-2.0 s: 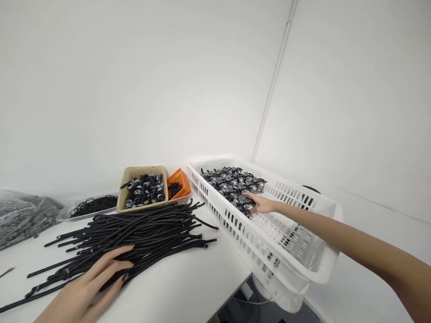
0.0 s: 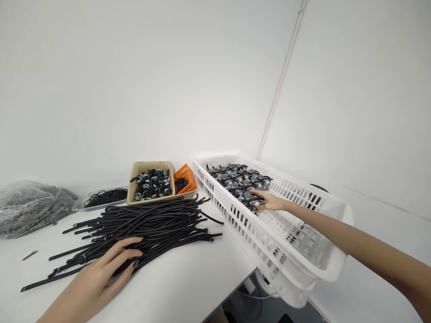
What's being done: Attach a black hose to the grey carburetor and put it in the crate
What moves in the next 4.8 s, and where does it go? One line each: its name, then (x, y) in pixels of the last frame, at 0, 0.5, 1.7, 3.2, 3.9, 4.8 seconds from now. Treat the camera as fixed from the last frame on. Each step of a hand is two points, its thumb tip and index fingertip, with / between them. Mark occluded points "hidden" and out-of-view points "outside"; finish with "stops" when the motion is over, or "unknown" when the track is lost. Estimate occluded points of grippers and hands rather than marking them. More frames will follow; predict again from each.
right hand: (256, 208)/(248, 191) (254, 207)/(248, 190) (253, 205)/(248, 192) (262, 208)/(257, 198) (261, 208)/(259, 200) (263, 203)/(264, 197)

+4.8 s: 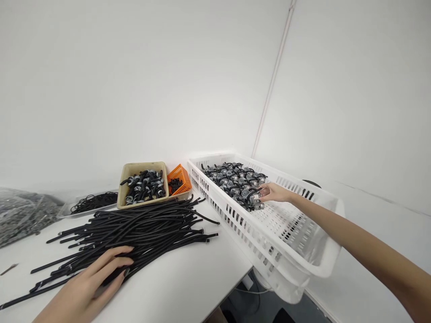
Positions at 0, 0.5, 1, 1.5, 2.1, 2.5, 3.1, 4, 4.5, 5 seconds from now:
right hand: (258, 201)/(259, 195) (257, 208)/(253, 196) (256, 209)/(247, 194) (255, 208)/(249, 195) (251, 207)/(247, 193) (251, 207)/(245, 192) (252, 205)/(246, 192) (253, 205)/(248, 189) (251, 207)/(246, 188) (251, 210)/(244, 190)

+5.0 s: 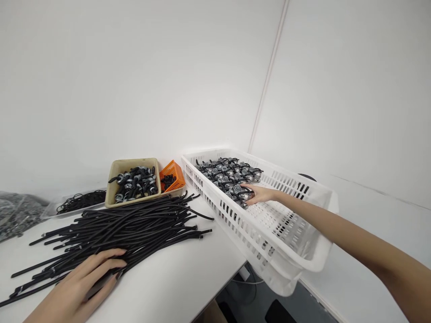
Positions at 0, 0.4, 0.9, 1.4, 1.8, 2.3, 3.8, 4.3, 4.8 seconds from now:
left hand: (117, 279)/(123, 263) (116, 280)/(122, 264) (115, 278)/(123, 263) (117, 278)/(124, 263) (114, 278)/(123, 264) (115, 278)/(123, 265) (115, 278)/(125, 269) (105, 273)/(119, 267) (97, 268)/(105, 267)
right hand: (245, 205)/(239, 185) (245, 207)/(240, 184) (240, 209)/(235, 180) (239, 208)/(233, 180) (242, 208)/(234, 178) (247, 202)/(239, 182) (251, 189)/(240, 168) (149, 251)/(140, 255) (112, 249)/(105, 258)

